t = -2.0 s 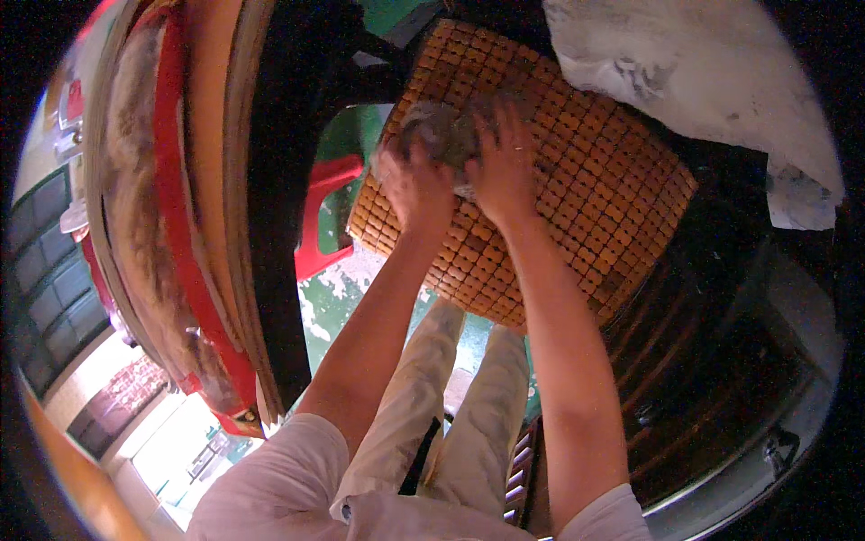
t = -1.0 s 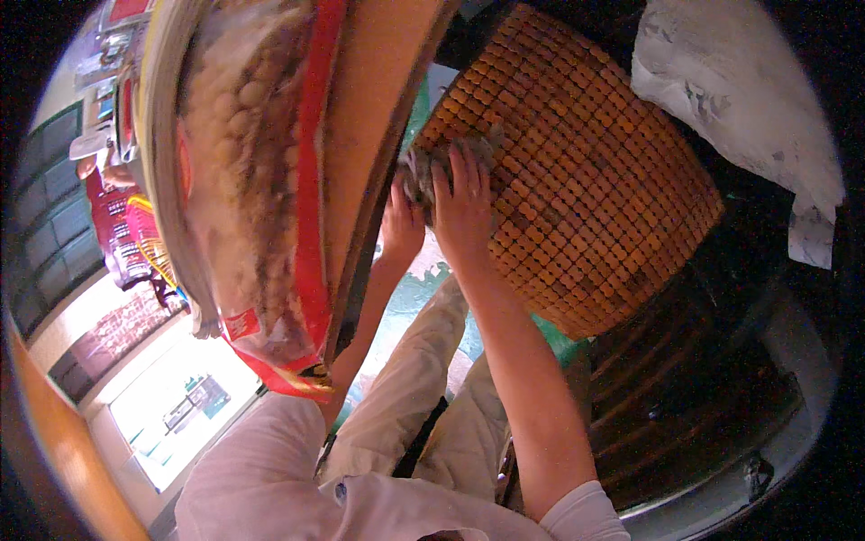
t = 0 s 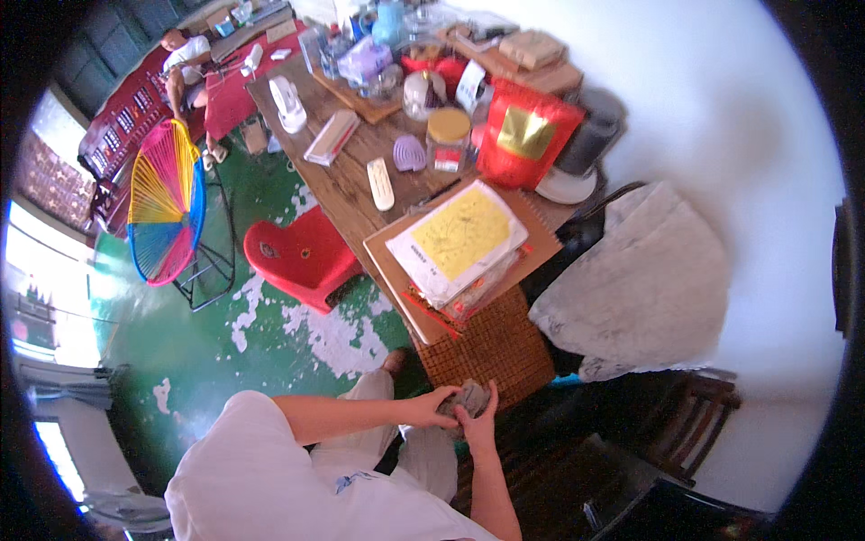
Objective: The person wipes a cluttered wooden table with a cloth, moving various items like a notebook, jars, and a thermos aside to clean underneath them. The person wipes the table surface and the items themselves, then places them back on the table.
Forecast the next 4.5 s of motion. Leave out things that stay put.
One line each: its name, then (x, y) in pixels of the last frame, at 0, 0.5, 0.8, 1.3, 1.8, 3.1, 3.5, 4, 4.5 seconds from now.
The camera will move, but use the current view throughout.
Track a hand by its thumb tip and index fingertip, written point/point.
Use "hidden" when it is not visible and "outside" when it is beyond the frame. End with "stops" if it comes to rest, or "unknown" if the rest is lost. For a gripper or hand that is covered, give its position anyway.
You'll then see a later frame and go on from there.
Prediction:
grey cleaning cloth: (466, 400) (461, 291) (450, 252) (450, 240) (469, 256) (368, 155) (347, 150) (397, 208) (371, 207)
cream remote control: (380, 184) (380, 184) (380, 184) (380, 184) (380, 184) hidden (396, 154) (355, 195) (413, 164)
left hand: (455, 422)/(463, 388) (422, 298)/(419, 263) (426, 310)/(435, 276) (417, 309)/(437, 285) (413, 298)/(437, 268) (375, 177)/(396, 195) (367, 167)/(392, 183) (343, 204)/(365, 199) (408, 189)/(416, 156)
right hand: (458, 405)/(488, 381) (456, 312)/(486, 276) (450, 299)/(452, 258) (451, 284)/(454, 256) (471, 281)/(478, 261) (372, 192)/(397, 172) (353, 188)/(372, 157) (400, 224)/(420, 216) (357, 249)/(375, 230)

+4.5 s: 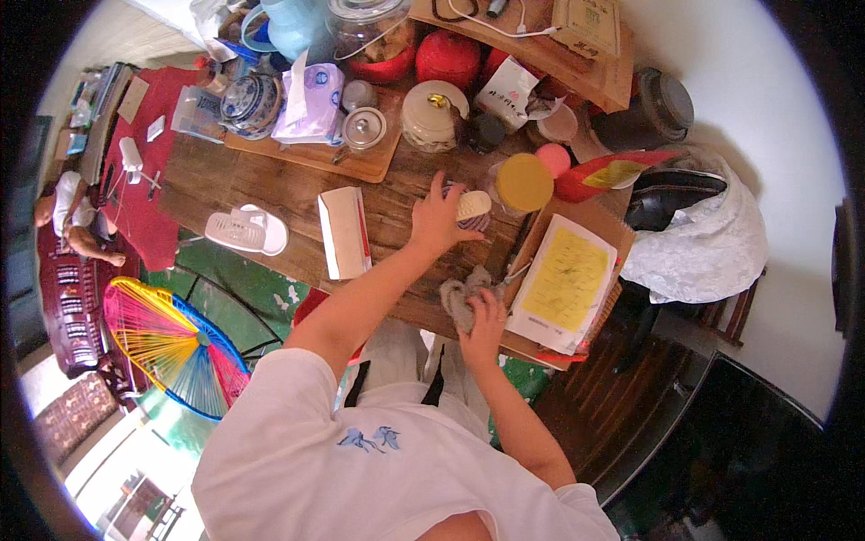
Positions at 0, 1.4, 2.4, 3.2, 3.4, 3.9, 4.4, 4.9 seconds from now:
grey cleaning cloth: (468, 295) (458, 247) (424, 298) (422, 286) stops
brown notebook stack with yellow-white booklet: (568, 281) (568, 281) (568, 281) (557, 280) (554, 280) (567, 303) (550, 298) (551, 298)
cream remote control: (469, 206) (414, 222) (475, 238) (476, 228) stops
purple spiral trivet: (472, 220) (411, 235) (434, 224) stops
left hand: (478, 237)/(461, 187) (397, 247)/(409, 202) (462, 238)/(478, 237) (508, 278)/(498, 242) (513, 271)/(484, 242) (543, 246)/(524, 209) (573, 159)/(560, 135) (572, 206)/(563, 167)
right hand: (462, 324)/(472, 300) (439, 281)/(444, 259) (435, 345)/(427, 319) (565, 306)/(587, 298) (561, 307)/(583, 300) (566, 326)/(585, 316) (559, 332)/(576, 320) (560, 334)/(577, 325)

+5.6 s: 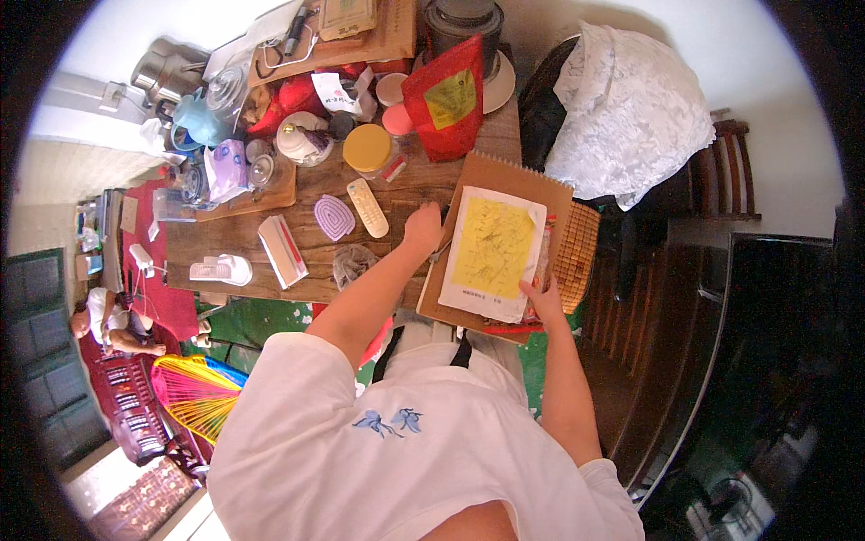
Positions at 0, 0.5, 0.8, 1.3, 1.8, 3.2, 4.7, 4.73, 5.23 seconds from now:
grey cleaning cloth: (353, 265) (353, 265) (353, 265) (353, 265) (353, 265) (353, 265) (353, 265) (353, 265) (329, 341)
brown notebook stack with yellow-white booklet: (495, 250) (494, 249) (496, 250) (495, 249) (495, 268) (644, 342) (674, 340) (675, 338) (687, 332)
black pen: (436, 223) (451, 246) (446, 242) (441, 251) hidden hidden hidden hidden hidden
left hand: (438, 227)/(433, 211) (447, 262)/(443, 247) (444, 252)/(439, 241) (445, 257)/(436, 251) (446, 261)/(439, 255) (626, 302)/(620, 292) (646, 312)/(653, 303) (627, 309)/(634, 298) (392, 287)/(369, 270)
right hand: (521, 282)/(545, 268) (521, 281)/(548, 271) (522, 282)/(558, 265) (521, 282)/(552, 267) (507, 308)/(536, 304) (620, 366)/(624, 371) (667, 364)/(672, 378) (667, 359)/(675, 371) (491, 313)/(485, 289)

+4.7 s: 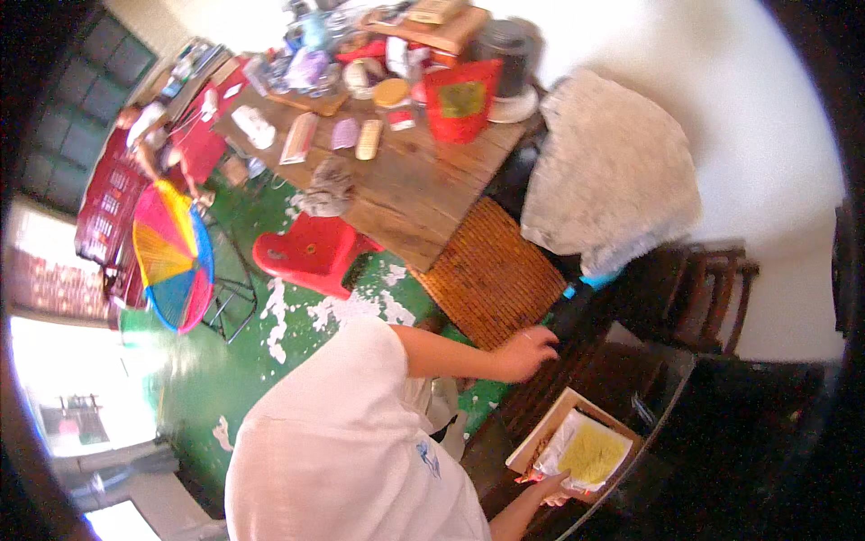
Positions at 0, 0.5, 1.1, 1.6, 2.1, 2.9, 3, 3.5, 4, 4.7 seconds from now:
grey cleaning cloth: (328, 185) (337, 185) (391, 179) (439, 208) (434, 154) (402, 179) (373, 199) (430, 177) (404, 217) (363, 117)
brown notebook stack with yellow-white booklet: (585, 449) (603, 436) stops
cream remote control: (368, 139) (368, 139) (368, 139) (368, 139) (368, 139) (368, 139) (368, 139) (368, 139) (355, 131) (348, 120)
red pouch with gold label: (459, 100) (459, 100) (459, 100) (471, 111) (344, 170) (303, 94) (308, 93) stops
left hand: (538, 362)/(551, 354) (346, 213)/(341, 190) (377, 170)/(383, 158) (443, 143)/(441, 135) (321, 208)/(323, 203) (310, 136)/(308, 141) (313, 136)/(309, 141) (363, 172)/(359, 153) (367, 159)/(361, 139) (387, 178)/(389, 146)
right hand: (566, 469)/(569, 489) (401, 271)/(407, 244) (379, 223)/(386, 202) (429, 231)/(433, 218) (429, 165)/(435, 147) (399, 201)/(402, 186) (375, 221)/(376, 204) (432, 191)/(437, 178) (424, 226)/(422, 218) (371, 138)/(373, 118)

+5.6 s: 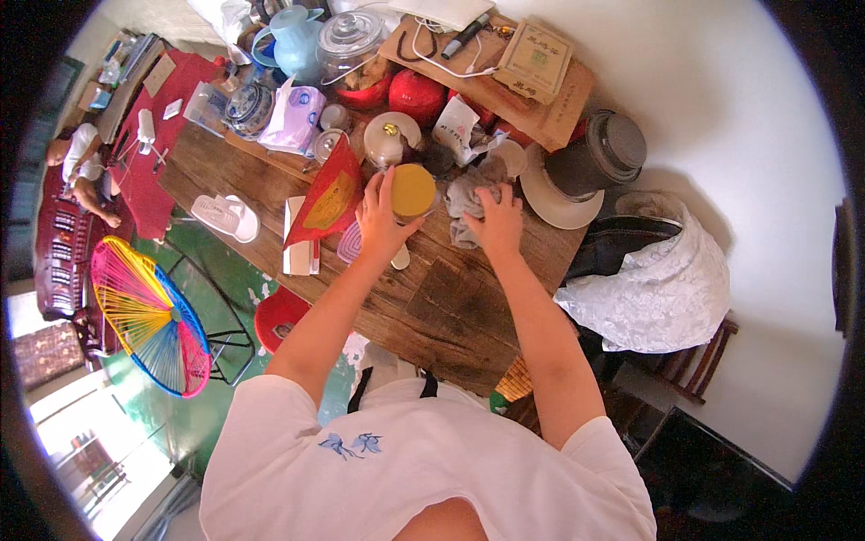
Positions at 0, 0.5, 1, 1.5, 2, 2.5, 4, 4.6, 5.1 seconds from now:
grey cleaning cloth: (476, 196) (475, 239) (473, 258) (473, 230) (511, 261) (526, 304) (508, 298) (498, 280) (534, 281)
small jar with pink lid: hidden hidden (459, 239) (432, 256) (428, 254) (421, 254) stops
jar with white lid: (507, 158) (507, 158) (507, 158) (507, 158) (507, 158) (505, 161) (495, 267) (482, 277) (513, 300)
left hand: (419, 220)/(389, 169) (425, 277)/(420, 246) (458, 258)/(463, 218) (425, 277)/(434, 241) (428, 276)/(439, 235) (521, 185)/(477, 153) (494, 283)/(483, 245) (486, 294)/(468, 255) (516, 319)/(499, 275)
right hand: (466, 216)/(479, 194) (501, 239)/(513, 221) (480, 268)/(480, 243) (452, 242)/(454, 213) (490, 262)/(500, 238) (521, 320)/(522, 308) (517, 298)/(516, 277) (488, 276)/(500, 253) (551, 276)/(531, 262)

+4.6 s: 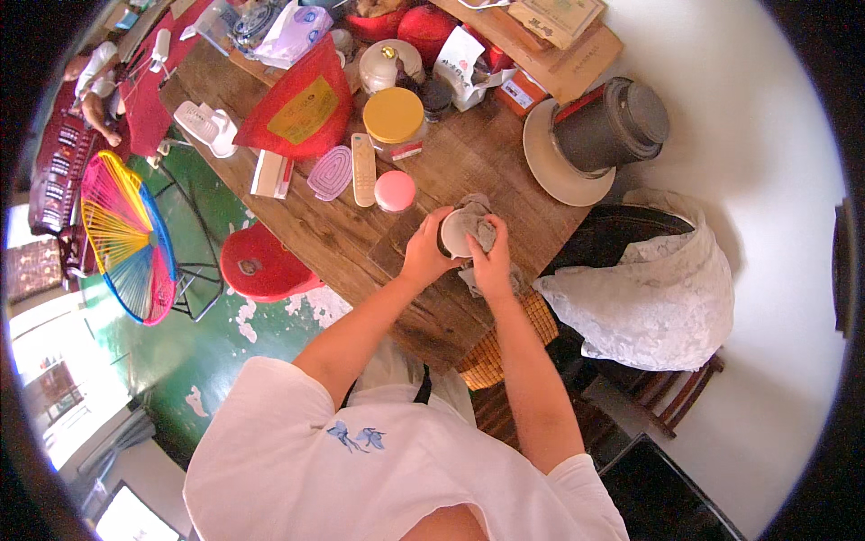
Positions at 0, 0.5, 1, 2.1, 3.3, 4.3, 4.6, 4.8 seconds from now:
grey cleaning cloth: (480, 243) (520, 249) (487, 292) (475, 222) (489, 153) (540, 248) (560, 269) (568, 278)
jar with white lid: (461, 233) (487, 257) (482, 215) (382, 253) hidden (375, 241) stops
dark grey thermos pot on white plate: (601, 133) (601, 133) (601, 133) (601, 133) (601, 133) (594, 131) (570, 164) (544, 189)
left hand: (463, 256)/(451, 208) (490, 285)/(480, 233) (487, 256)/(472, 191) (386, 275)/(370, 231) (500, 173)/(502, 148) (521, 175)/(506, 146) (485, 204)/(474, 170) (453, 224)/(449, 187)
right hand: (469, 236)/(488, 215) (541, 245)/(521, 227) (536, 287)/(516, 265) (457, 293)/(483, 269) (479, 221)/(489, 195) (537, 253)/(557, 242) (565, 267)/(578, 263) (572, 284)/(589, 274)

